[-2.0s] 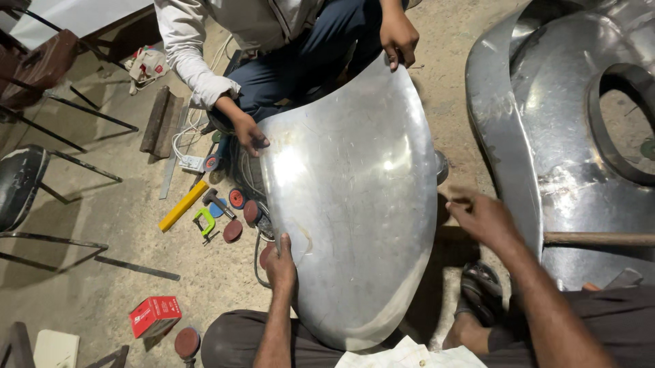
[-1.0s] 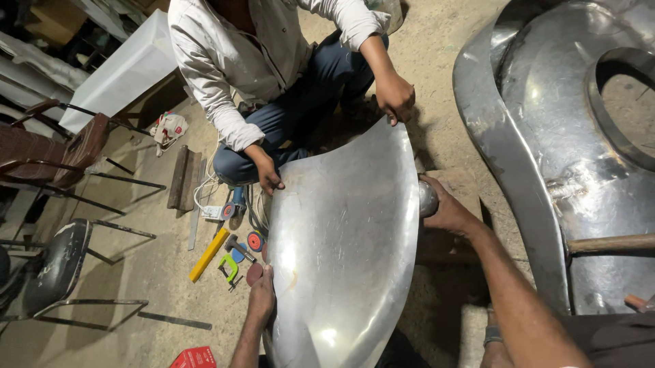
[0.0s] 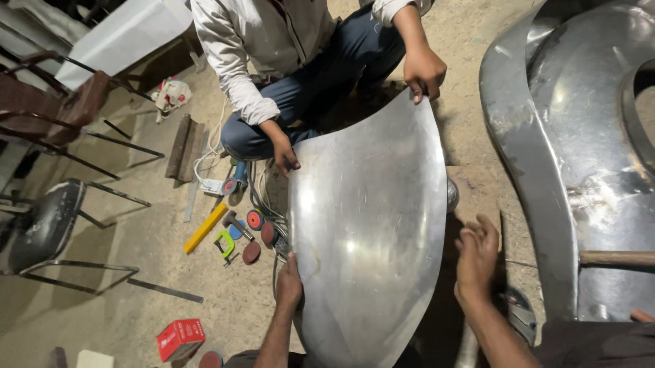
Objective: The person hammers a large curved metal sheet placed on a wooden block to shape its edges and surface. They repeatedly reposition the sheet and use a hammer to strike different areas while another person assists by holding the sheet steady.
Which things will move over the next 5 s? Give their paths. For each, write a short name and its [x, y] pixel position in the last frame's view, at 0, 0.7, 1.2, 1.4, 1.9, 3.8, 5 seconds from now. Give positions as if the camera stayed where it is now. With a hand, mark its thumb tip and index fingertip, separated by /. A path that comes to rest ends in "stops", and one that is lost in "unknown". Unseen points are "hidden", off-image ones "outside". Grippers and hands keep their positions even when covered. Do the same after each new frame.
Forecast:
large curved metal sheet: [368, 235] [361, 233] [359, 223] [356, 220] hidden [350, 235] [379, 232]
hammer with red handle: hidden hidden outside outside [625, 354] [625, 354] hidden
left hand: [292, 247]/[297, 254] [297, 248]/[299, 259] [317, 248]/[316, 257] [315, 235]/[314, 246] unknown
right hand: [460, 233]/[465, 211] [413, 256]/[411, 243] outside outside outside outside outside

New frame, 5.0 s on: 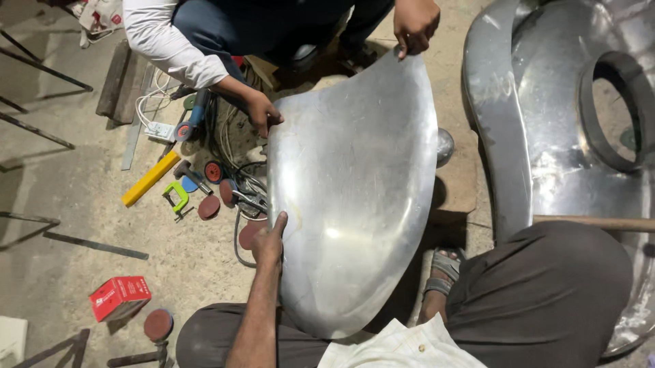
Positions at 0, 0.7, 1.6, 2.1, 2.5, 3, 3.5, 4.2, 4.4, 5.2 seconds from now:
hammer with pale wooden handle: hidden [524, 180] [486, 190] [529, 163] [502, 176] [533, 162] [506, 174] [501, 179] [563, 147] [492, 183]
left hand: [285, 211]/[282, 230] [293, 227]/[289, 240] [296, 224]/[270, 212] [297, 222]/[270, 209] [294, 222]/[267, 209] [293, 225]/[265, 213] [294, 227]/[265, 219] [297, 227]/[268, 219] [294, 225]/[267, 214] [294, 201]/[275, 205]
right hand: [595, 340]/[597, 334] [534, 252]/[528, 260] [508, 233]/[509, 245] [532, 223]/[527, 229] [536, 217]/[536, 226] [547, 215]/[558, 235] [536, 213]/[547, 225] [552, 228]/[560, 237] [559, 213]/[563, 222] [532, 222]/[548, 234]

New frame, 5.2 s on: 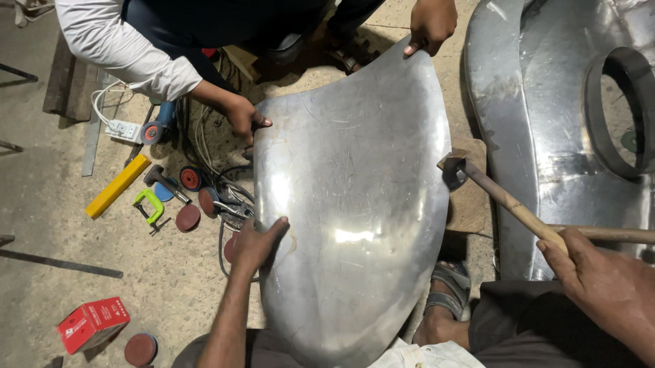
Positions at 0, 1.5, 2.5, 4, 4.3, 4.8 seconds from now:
hammer with pale wooden handle: [501, 199] [532, 165] [524, 174] [577, 163] [553, 149] [526, 184]
left hand: [284, 220]/[261, 222] [283, 216]/[251, 203] stops
right hand: [547, 246]/[561, 256] [560, 227]/[574, 241] [553, 230]/[562, 249] [575, 234]/[578, 251] [560, 234]/[577, 229] [555, 240]/[575, 256]

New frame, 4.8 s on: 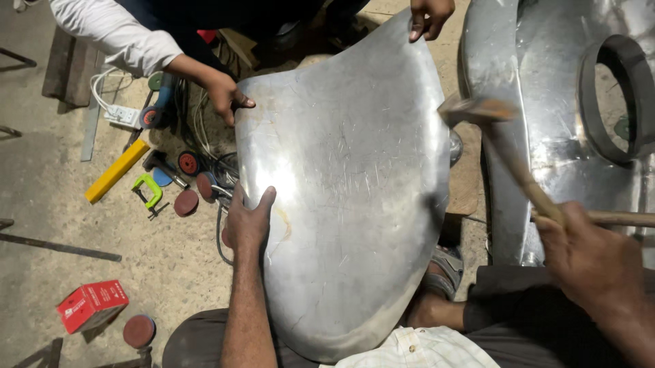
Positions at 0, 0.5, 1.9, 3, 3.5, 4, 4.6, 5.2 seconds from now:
hammer with pale wooden handle: [517, 164] [519, 164] [519, 159] [500, 149] [537, 160] [509, 172] [510, 172] [565, 146]
left hand: [275, 191]/[246, 179] [275, 190]/[252, 180] [271, 194]/[249, 182] [275, 206]/[247, 192] [271, 200]/[249, 189] [269, 197]/[252, 187] [267, 199]/[249, 187] [262, 197]/[236, 184]
right hand: [543, 218]/[562, 234] [541, 218]/[550, 232] [549, 220]/[558, 229] [542, 205]/[561, 213] [544, 223]/[564, 239] [538, 230]/[544, 241] [544, 225]/[553, 235] [557, 205]/[556, 220]

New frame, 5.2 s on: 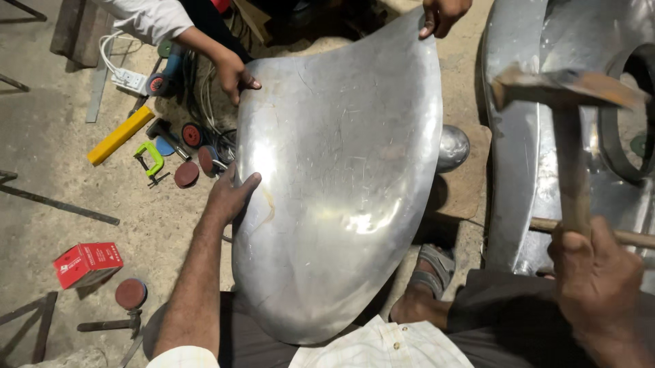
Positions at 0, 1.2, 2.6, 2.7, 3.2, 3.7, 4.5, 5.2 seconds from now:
large curved metal sheet: [338, 179] [349, 172] [352, 179] [353, 178] [361, 176] [357, 177] stops
hammer with pale wooden handle: [571, 158] [500, 189] [499, 164] [521, 147] [606, 125] [511, 173] [516, 178] [495, 195]
left hand: [260, 177]/[235, 161] [279, 180]/[245, 161] [292, 185]/[261, 166] [293, 184]/[261, 165] [293, 189]/[262, 172] [293, 189]/[258, 178] [294, 187]/[271, 190] [284, 188]/[278, 197]
right hand: [553, 219]/[550, 234] [524, 231]/[518, 237] [546, 210]/[558, 225] [555, 203]/[564, 223] [577, 190]/[577, 205] [556, 221]/[575, 242] [536, 242]/[545, 255] [516, 251]/[535, 265]

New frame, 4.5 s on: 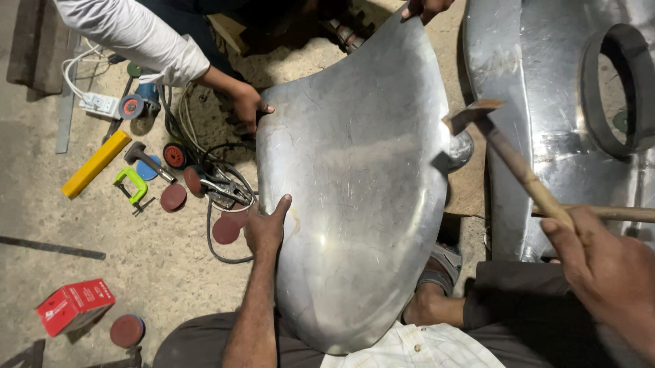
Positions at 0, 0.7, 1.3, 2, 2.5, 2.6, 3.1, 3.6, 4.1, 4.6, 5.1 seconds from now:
hammer with pale wooden handle: [520, 167] [501, 186] [520, 191] [555, 180] [539, 157] [574, 153] [501, 178] [522, 149] [560, 156] [515, 173] [597, 146]
left hand: [290, 199]/[264, 205] [280, 202]/[274, 212] [273, 195]/[267, 207] [279, 198]/[272, 210] stops
right hand: [550, 229]/[559, 241] [532, 241]/[551, 253] [532, 244]/[546, 255] [552, 233]/[562, 245] [573, 221]/[580, 236] [578, 224]/[580, 232] [553, 235]/[578, 241] [556, 211]/[575, 220] [555, 223]/[571, 237] [548, 230]/[568, 247] [567, 226]/[567, 231]

